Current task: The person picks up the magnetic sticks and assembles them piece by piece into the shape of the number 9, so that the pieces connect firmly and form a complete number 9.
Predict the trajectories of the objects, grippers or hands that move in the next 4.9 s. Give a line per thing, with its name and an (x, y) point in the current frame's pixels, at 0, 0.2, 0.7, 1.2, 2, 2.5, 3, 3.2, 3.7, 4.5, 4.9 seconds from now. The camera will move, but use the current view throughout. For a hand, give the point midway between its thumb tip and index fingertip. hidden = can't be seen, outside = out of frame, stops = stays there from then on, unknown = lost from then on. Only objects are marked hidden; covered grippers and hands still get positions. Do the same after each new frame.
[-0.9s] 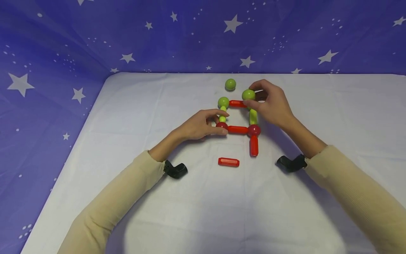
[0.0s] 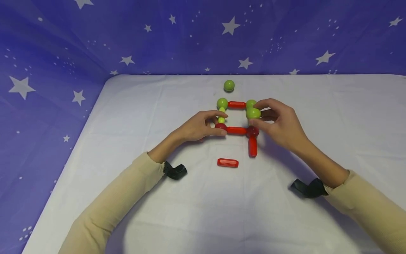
green magnetic ball: (253, 114) (254, 117) (256, 130) (255, 152) (254, 163) stops
right hand: (251, 115) (252, 118) (254, 132) (253, 157) (252, 168) (250, 166) (251, 166) (252, 166) stops

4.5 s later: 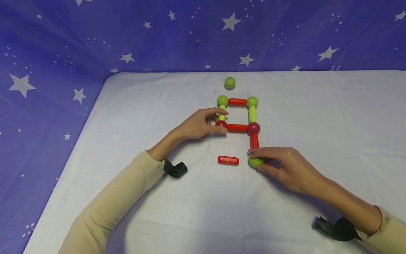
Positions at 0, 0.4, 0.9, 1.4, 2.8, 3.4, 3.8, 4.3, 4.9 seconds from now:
red magnetic stick: (228, 160) (228, 160) (228, 160) (228, 160) (228, 160) (228, 161) (230, 162) (238, 158) (239, 159)
left hand: (226, 124) (226, 124) (226, 124) (227, 123) (222, 153) (228, 165) (229, 164) (238, 159) (237, 160)

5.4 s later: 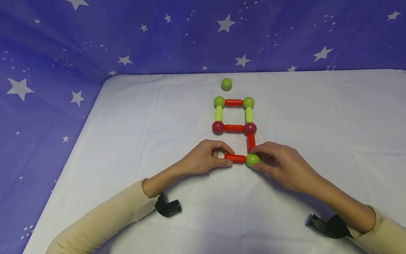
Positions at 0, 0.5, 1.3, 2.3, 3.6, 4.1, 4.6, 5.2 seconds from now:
green magnetic ball: (226, 84) (226, 84) (226, 84) (226, 84) (225, 83) (225, 85) (222, 87) (216, 87)
left hand: (231, 161) (232, 162) (231, 161) (222, 81) (227, 82) (226, 82) (225, 85) (218, 84)

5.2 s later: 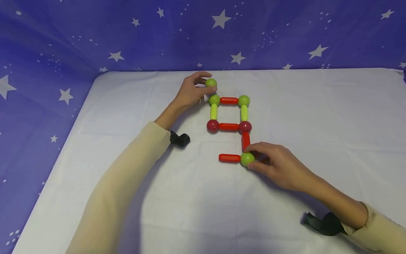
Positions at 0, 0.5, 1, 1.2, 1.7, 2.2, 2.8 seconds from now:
green magnetic ball: (211, 85) (205, 101) (209, 127) (206, 140) (212, 154) stops
left hand: (213, 82) (208, 100) (211, 128) (209, 142) (213, 157) stops

